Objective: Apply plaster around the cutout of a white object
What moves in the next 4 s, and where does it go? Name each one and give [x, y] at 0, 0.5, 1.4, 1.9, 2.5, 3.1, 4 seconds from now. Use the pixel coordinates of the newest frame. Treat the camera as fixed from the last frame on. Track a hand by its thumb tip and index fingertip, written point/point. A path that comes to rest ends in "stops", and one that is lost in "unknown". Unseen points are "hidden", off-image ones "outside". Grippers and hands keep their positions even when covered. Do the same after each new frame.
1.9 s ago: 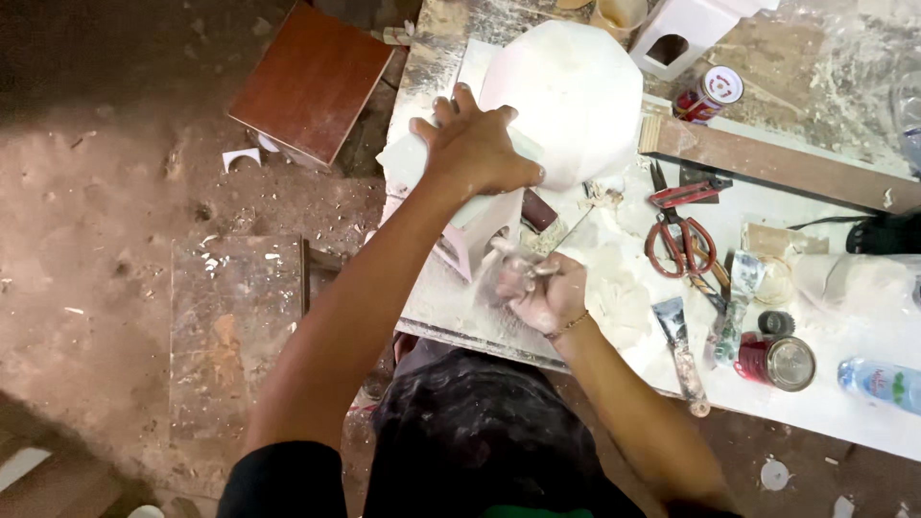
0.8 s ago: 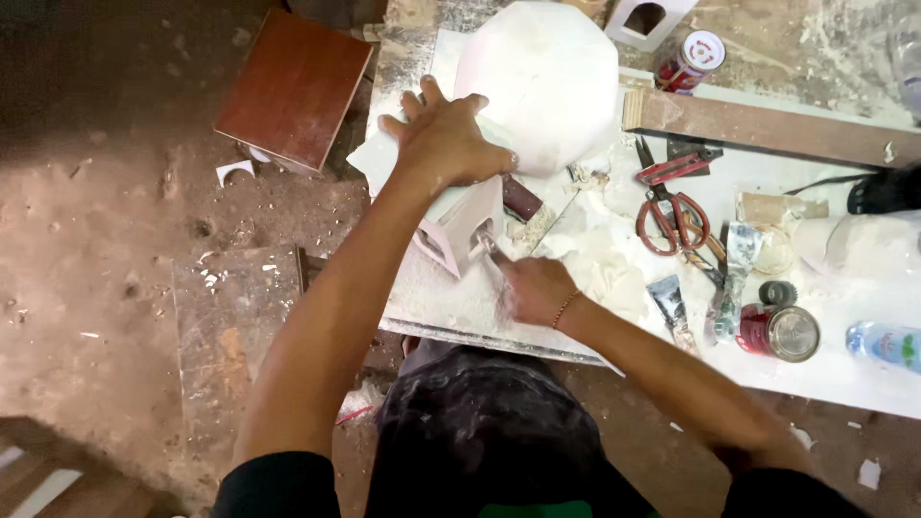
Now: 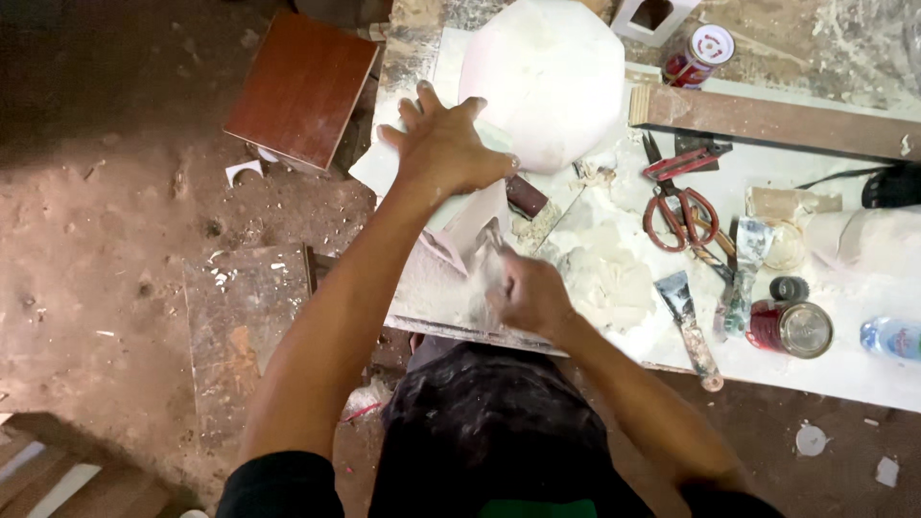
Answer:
left hand: [508, 172]/[479, 101] [505, 180]/[478, 113] [509, 167]/[482, 100] [519, 168]/[498, 130] [511, 160]/[485, 96] [503, 171]/[479, 102] [484, 163]/[461, 100]
right hand: [493, 285]/[490, 237] [490, 267]/[473, 251] [539, 258]/[494, 234] [532, 252]/[498, 221] [522, 280]/[494, 240] [537, 250]/[493, 244] [469, 295]/[484, 277]

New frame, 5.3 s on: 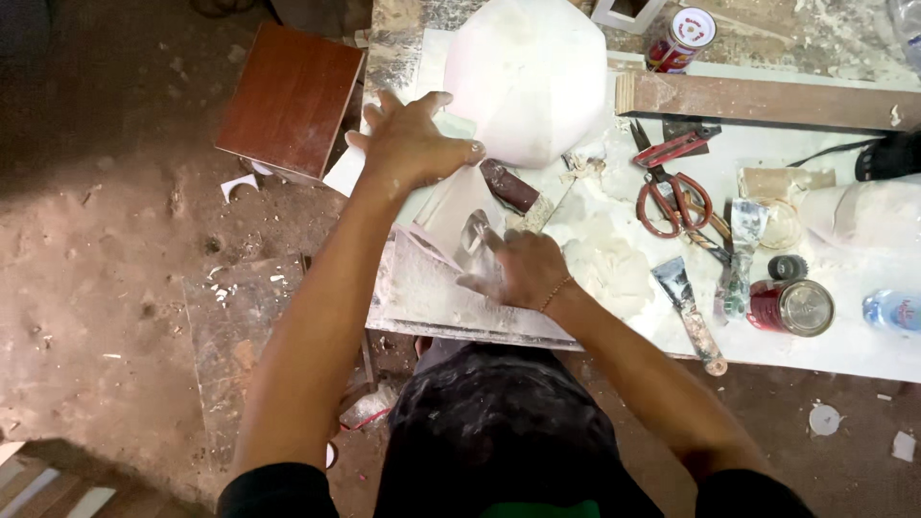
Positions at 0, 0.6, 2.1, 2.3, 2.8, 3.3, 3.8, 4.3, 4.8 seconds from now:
left hand: [475, 159]/[446, 96] [491, 175]/[456, 105] [491, 158]/[459, 97] [503, 165]/[466, 104] [507, 166]/[462, 103] [485, 158]/[451, 96] [466, 149]/[442, 95] [464, 156]/[429, 107] [466, 165]/[433, 112]
right hand: [460, 282]/[485, 233] [590, 221]/[512, 224] [531, 258]/[522, 249] [518, 223]/[502, 222] [520, 282]/[487, 263] [421, 309]/[442, 244] [430, 259]/[464, 218] [464, 272]/[473, 289] [492, 300]/[495, 299]

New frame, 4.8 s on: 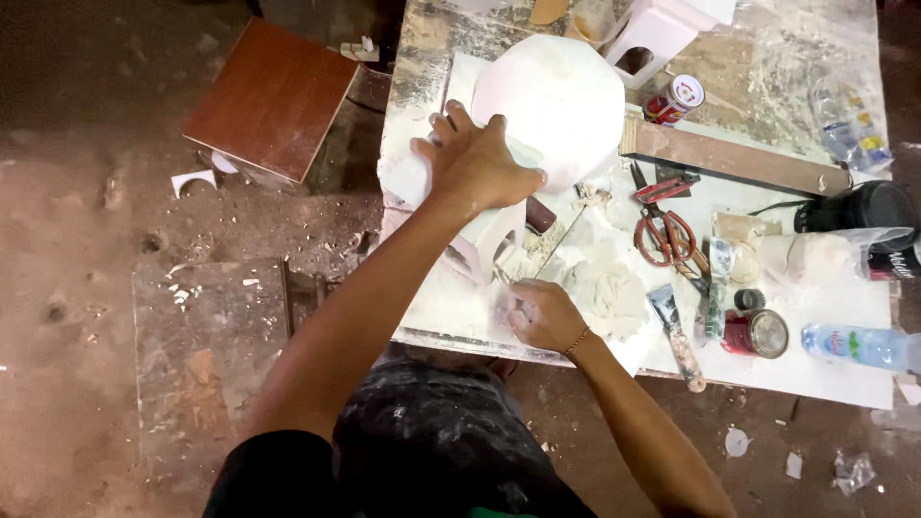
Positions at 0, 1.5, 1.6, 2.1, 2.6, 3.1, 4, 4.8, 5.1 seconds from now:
left hand: [535, 177]/[497, 125] [545, 177]/[507, 128] [539, 178]/[502, 126] [545, 191]/[513, 137] [548, 196]/[518, 145] [550, 195]/[518, 144] [541, 187]/[507, 132] [543, 189]/[517, 136] [538, 194]/[510, 139]
right hand: [512, 312]/[514, 312] [553, 291]/[524, 264] [524, 320]/[519, 271] [549, 282]/[513, 268] [511, 302]/[486, 262] [516, 300]/[514, 261] [494, 313]/[503, 274] [502, 315]/[480, 281] [544, 306]/[524, 261]

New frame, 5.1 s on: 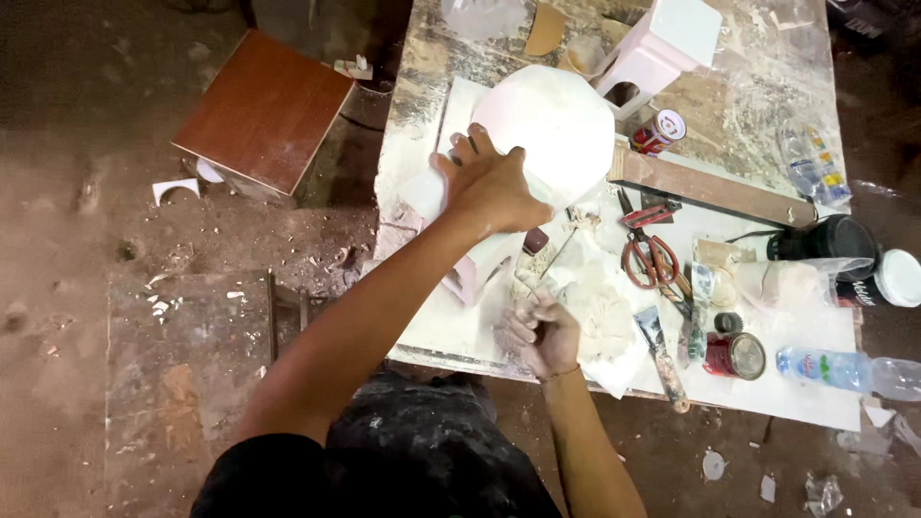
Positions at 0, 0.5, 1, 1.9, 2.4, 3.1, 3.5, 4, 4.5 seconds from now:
white model tower with arched cutouts: [476, 235] [477, 227] [479, 229] [494, 245] [533, 270] [514, 243] [501, 246] [501, 251] [515, 242]
left hand: [541, 209]/[513, 156] [542, 200]/[512, 147] [546, 199]/[514, 148] [578, 280]/[574, 191] [492, 317]/[600, 242] [546, 222]/[564, 159] [525, 229]/[552, 157] [534, 233]/[546, 171] [563, 217]/[583, 169]
right hand: [539, 319]/[520, 275] [491, 323]/[497, 283] [503, 329]/[495, 309] [488, 335]/[518, 295] [588, 316]/[606, 307] [546, 340]/[547, 328] [528, 343]/[517, 300] [557, 361]/[515, 315] [579, 292]/[556, 290]

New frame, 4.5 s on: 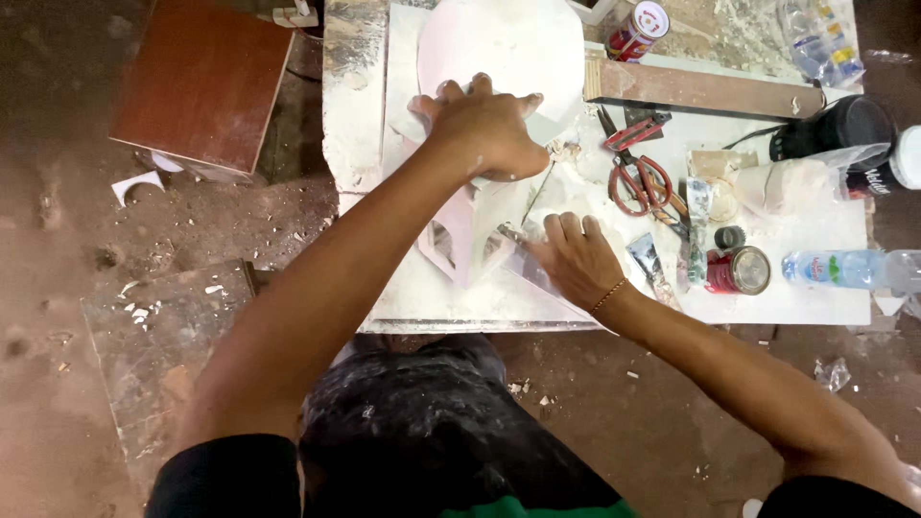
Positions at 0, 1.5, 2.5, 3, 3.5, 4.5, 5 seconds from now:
white model tower with arched cutouts: [471, 201] [472, 205] [483, 216] [476, 218] [478, 215] [476, 199] [484, 201]
left hand: [517, 165]/[538, 99] [524, 174]/[531, 113] [526, 202]/[560, 123] [521, 207]/[556, 122] [515, 202]/[554, 122] [502, 167]/[539, 93] [519, 169]/[541, 94]
right hand: [558, 239]/[533, 240] [513, 335]/[503, 326] [483, 307]/[478, 260] [481, 316]/[471, 265] [474, 330]/[467, 270] [496, 327]/[497, 324] [554, 296]/[510, 261]

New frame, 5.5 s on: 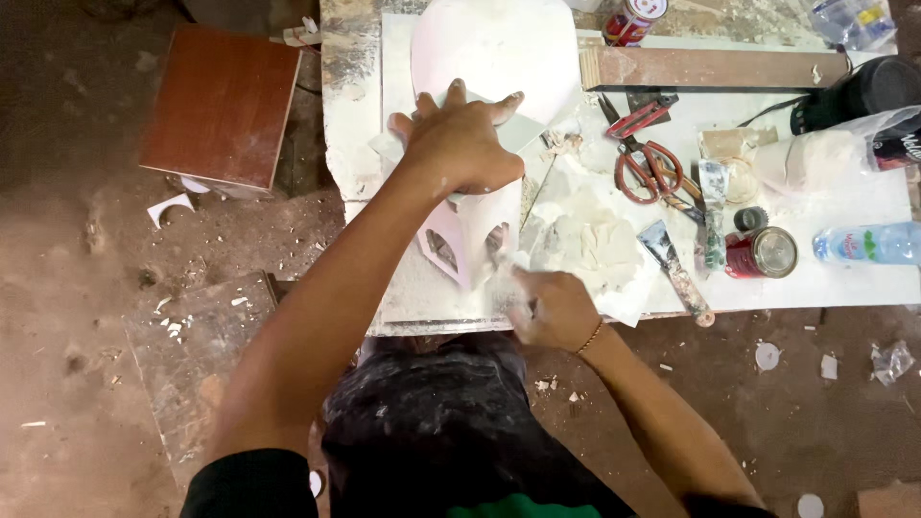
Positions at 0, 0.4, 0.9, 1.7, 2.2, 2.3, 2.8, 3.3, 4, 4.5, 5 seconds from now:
white model tower with arched cutouts: [463, 206] [462, 211] [477, 222] [477, 216] [471, 213] [471, 212] [464, 204] [466, 213] [473, 212] [471, 207] [483, 222]
left hand: [478, 179]/[519, 95] [486, 183]/[521, 103] [533, 216]/[557, 127] [522, 199]/[548, 118] [514, 193]/[538, 108] [516, 189]/[537, 107] [506, 170]/[530, 100] [502, 186]/[523, 104] [516, 189]/[546, 116] [513, 179]/[536, 102] [545, 215]/[561, 132]
right hand: [514, 308]/[507, 269] [526, 322]/[499, 281] [500, 305]/[514, 297] [510, 309]/[494, 266] [518, 325]/[493, 316] [520, 303]/[507, 276] [521, 318]/[489, 319] [477, 344]/[480, 268] [540, 275]/[506, 250] [513, 312]/[497, 297] [504, 309]/[527, 289]

